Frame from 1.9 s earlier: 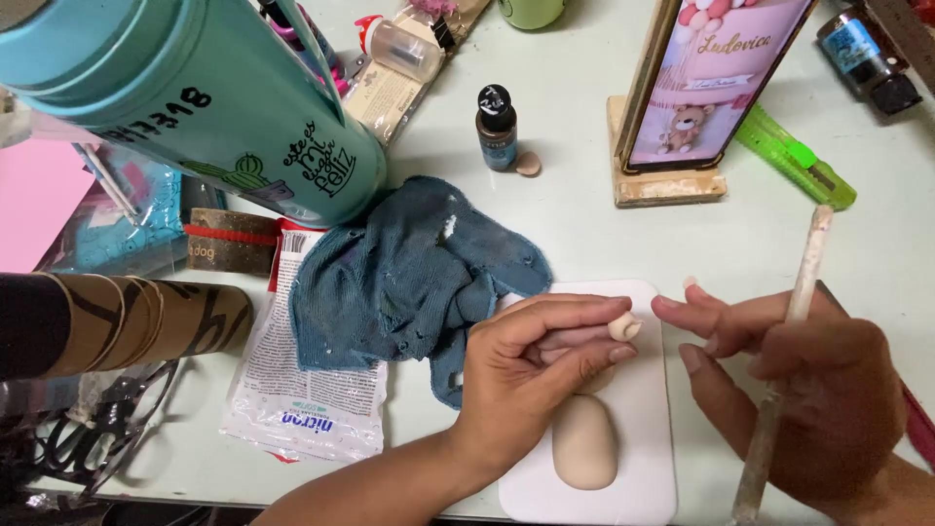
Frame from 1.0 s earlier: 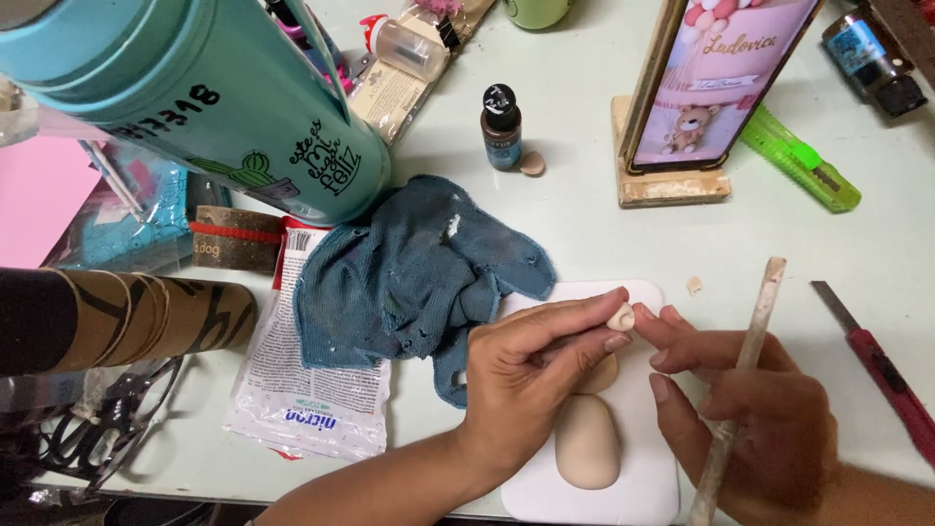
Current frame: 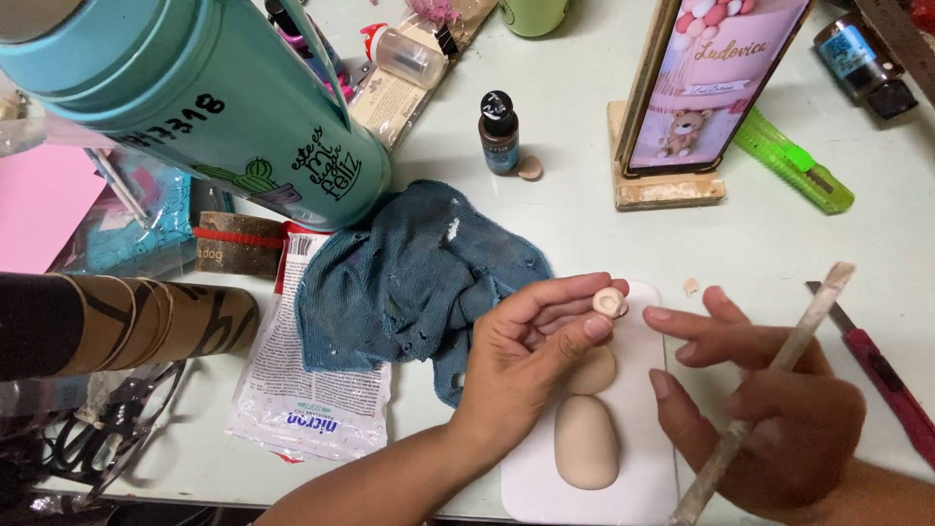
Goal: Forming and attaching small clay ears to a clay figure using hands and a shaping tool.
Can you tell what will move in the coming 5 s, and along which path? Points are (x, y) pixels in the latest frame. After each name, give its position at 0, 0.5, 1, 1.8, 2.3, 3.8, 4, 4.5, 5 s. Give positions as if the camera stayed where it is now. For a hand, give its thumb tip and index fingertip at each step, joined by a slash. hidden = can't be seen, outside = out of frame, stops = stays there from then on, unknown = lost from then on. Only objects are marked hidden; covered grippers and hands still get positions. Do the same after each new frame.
clay-stained paintbrush (shaping tool): (763, 392) (719, 397) (697, 376) (666, 347) (652, 352) (664, 370) (653, 362) (640, 349) (639, 347)
small beige clay ear: (609, 302) (611, 307) (528, 315) (540, 315) (539, 313) (547, 316) (539, 316) stops
left hand: (602, 325)/(608, 282) (604, 328)/(609, 285) (522, 326)/(531, 299) (530, 334)/(540, 308) (520, 332)/(536, 308) (526, 340)/(539, 310) (519, 342)/(530, 307) (515, 336)/(516, 296) (518, 337)/(509, 301)
right hand: (661, 389)/(734, 432) (651, 393)/(699, 418) unknown

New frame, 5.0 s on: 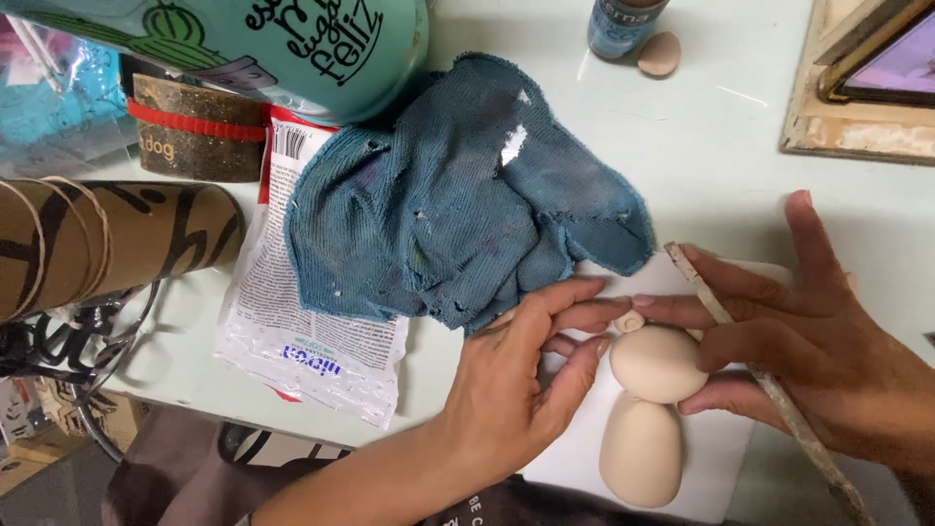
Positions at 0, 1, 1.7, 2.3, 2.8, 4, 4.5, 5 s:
clay-stained paintbrush (shaping tool): (770, 383) (771, 388) (829, 418) outside outside outside (917, 518) outside
small beige clay ear: (630, 321) (626, 321) (681, 338) hidden hidden hidden hidden hidden
small beige clay ear: hidden hidden (704, 333) (802, 407) (758, 382) (775, 456) (767, 470) (775, 477)
left hand: (599, 344)/(593, 287) (597, 342)/(602, 302) (649, 387)/(666, 347) (803, 445)/(826, 355) (758, 445)/(789, 352) (759, 522)/(806, 443) outside/(797, 456) outside/(810, 471)
right hand: (683, 396)/(691, 343) (679, 400)/(705, 354) (736, 363)/(733, 352) (827, 424)/(884, 438) outside/(922, 452) (834, 487)/(860, 515) (815, 471)/(829, 452) outside

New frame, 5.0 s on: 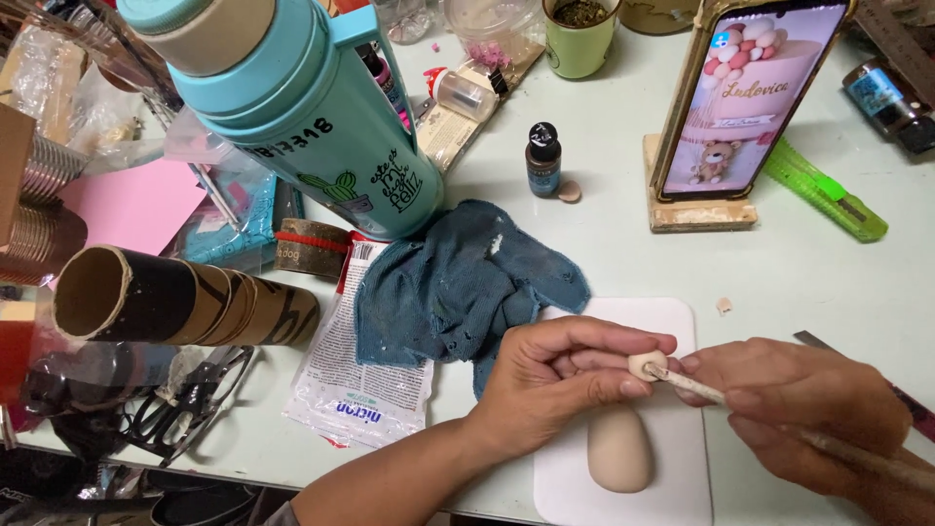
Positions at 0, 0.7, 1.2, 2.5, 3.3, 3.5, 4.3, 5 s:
clay-stained paintbrush (shaping tool): (796, 430) (836, 467) (830, 476) (825, 460) (824, 464) (824, 465) (811, 488) (796, 489)
small beige clay ear: (647, 365) (671, 366) (676, 370) (674, 367) (673, 367) (674, 370) stops
left hand: (640, 393)/(654, 347) (656, 385)/(673, 344) (663, 391)/(678, 349) (663, 383)/(676, 348) (658, 384)/(674, 350) (660, 385)/(675, 352) (659, 389)/(668, 351) (659, 394)/(666, 363)
right hand: (760, 429)/(735, 396) (809, 463)/(778, 429) (761, 442)/(763, 424) (766, 430)/(762, 411) (770, 441)/(770, 420) (767, 439)/(763, 419) (755, 453)/(764, 438) (753, 460)/(760, 444)

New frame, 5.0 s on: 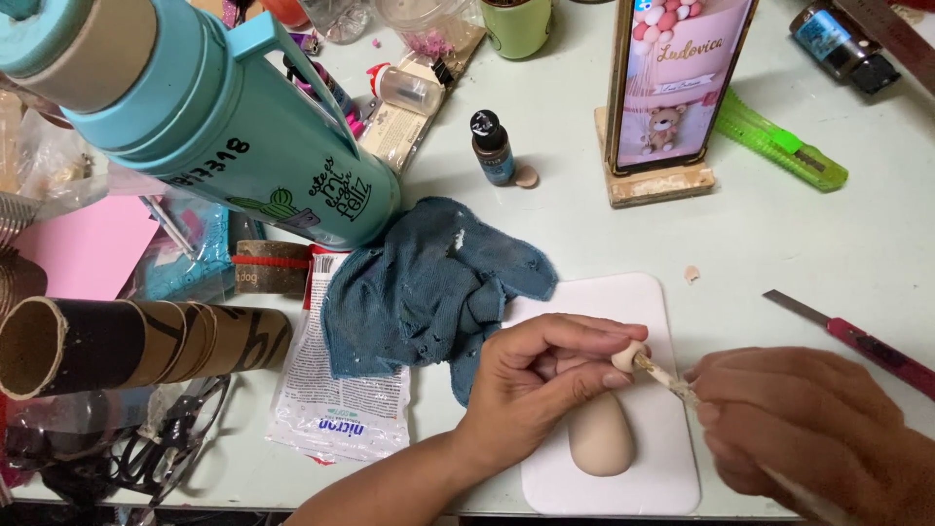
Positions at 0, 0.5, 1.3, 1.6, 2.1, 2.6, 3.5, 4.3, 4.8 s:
clay-stained paintbrush (shaping tool): (760, 460) (794, 374) (783, 406) (782, 368) (738, 392) (746, 371) (770, 367) (770, 354) (791, 403)
small beige clay ear: (631, 357) (631, 351) (625, 356) (633, 360) (650, 374) (626, 367) (632, 357) (624, 340) (613, 331)
left hand: (616, 379)/(619, 346) (616, 366)/(633, 326) (618, 378)/(621, 337) (617, 378)/(623, 315) (625, 394)/(623, 314) (620, 387)/(584, 319) (628, 380)/(627, 343) (610, 355)/(618, 324) (600, 346)/(610, 311)
right hand: (717, 434)/(721, 418) (764, 364)/(731, 367) (752, 403)/(729, 383) (703, 391)/(725, 371) (651, 380)/(666, 376) (660, 411)/(720, 360) (673, 354)/(730, 348) (694, 380)/(682, 323) (779, 418)/(745, 389)

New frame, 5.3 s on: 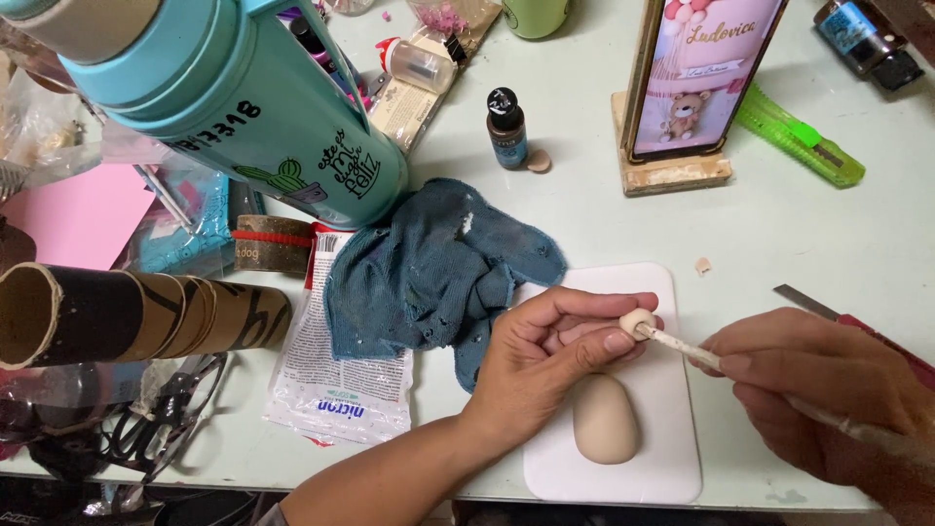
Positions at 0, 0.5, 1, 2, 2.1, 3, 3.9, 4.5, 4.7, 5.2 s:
clay-stained paintbrush (shaping tool): (789, 396) (777, 426) (772, 430) (770, 435) (781, 436) (797, 404) (829, 373) (790, 368) (792, 372) (846, 368)
small beige clay ear: (637, 323) (636, 321) (641, 327) (641, 329) (641, 326) (644, 330) (642, 328) (651, 341) (657, 337) (637, 324)
left hand: (625, 342)/(635, 306) (626, 342)/(633, 305) (630, 351)/(634, 315) (630, 354)/(632, 321) (629, 350)/(631, 316) (630, 348)/(641, 311) (628, 354)/(630, 296) (638, 367)/(616, 311) (641, 370)/(626, 328) (618, 333)/(641, 303)
right hand: (748, 385)/(718, 365) (742, 418)/(733, 398) (724, 410)/(727, 389) (729, 422)/(731, 400) (741, 431)/(741, 407) (759, 384)/(724, 386) (835, 358)/(804, 368) (661, 362)/(705, 329) (667, 358)/(707, 338) (814, 361)/(789, 289)

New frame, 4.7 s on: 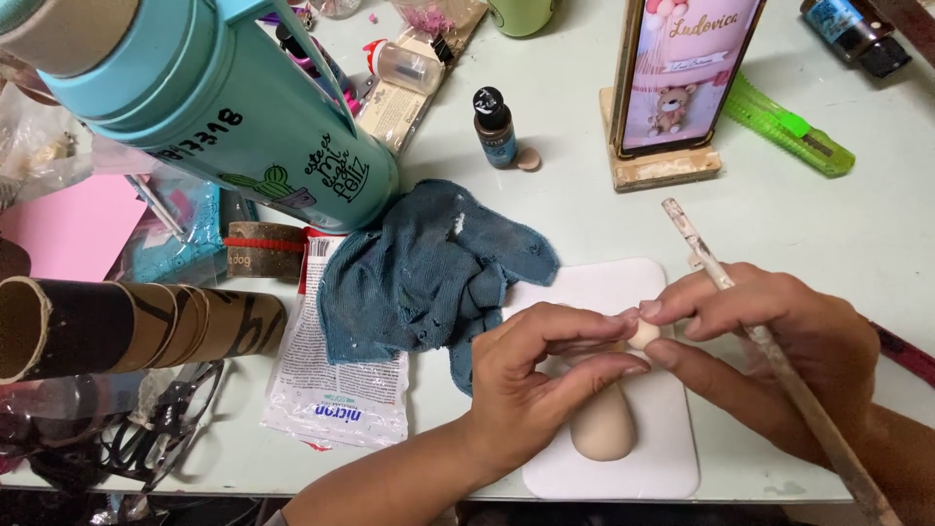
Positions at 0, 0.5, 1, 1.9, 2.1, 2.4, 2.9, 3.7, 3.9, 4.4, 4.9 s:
clay-stained paintbrush (shaping tool): (779, 365) (831, 360) (801, 401) (787, 419) (792, 420) (787, 417) (786, 417) (785, 415) (781, 417) (784, 419) (822, 382)
small beige clay ear: (644, 333) (625, 321) (625, 319) (633, 325) (634, 326) (636, 327) (634, 327) (634, 326) (634, 326) (636, 328) (627, 320)
left hand: (629, 367)/(612, 325) (606, 330)/(629, 299) (619, 348)/(624, 299) (625, 354)/(629, 310) (626, 353)/(630, 307) (626, 345)/(636, 307) (624, 347)/(637, 307) (624, 350)/(635, 307) (624, 354)/(632, 310) (627, 350)/(637, 310) (617, 341)/(627, 301)
right hand: (656, 354)/(693, 333) (799, 354)/(774, 282) (763, 389)/(741, 375) (726, 389)/(717, 373) (736, 395)/(724, 379) (730, 391)/(720, 372) (734, 391)/(720, 375) (726, 385)/(716, 369) (725, 385)/(719, 366) (728, 387)/(720, 368) (770, 415)/(723, 374)

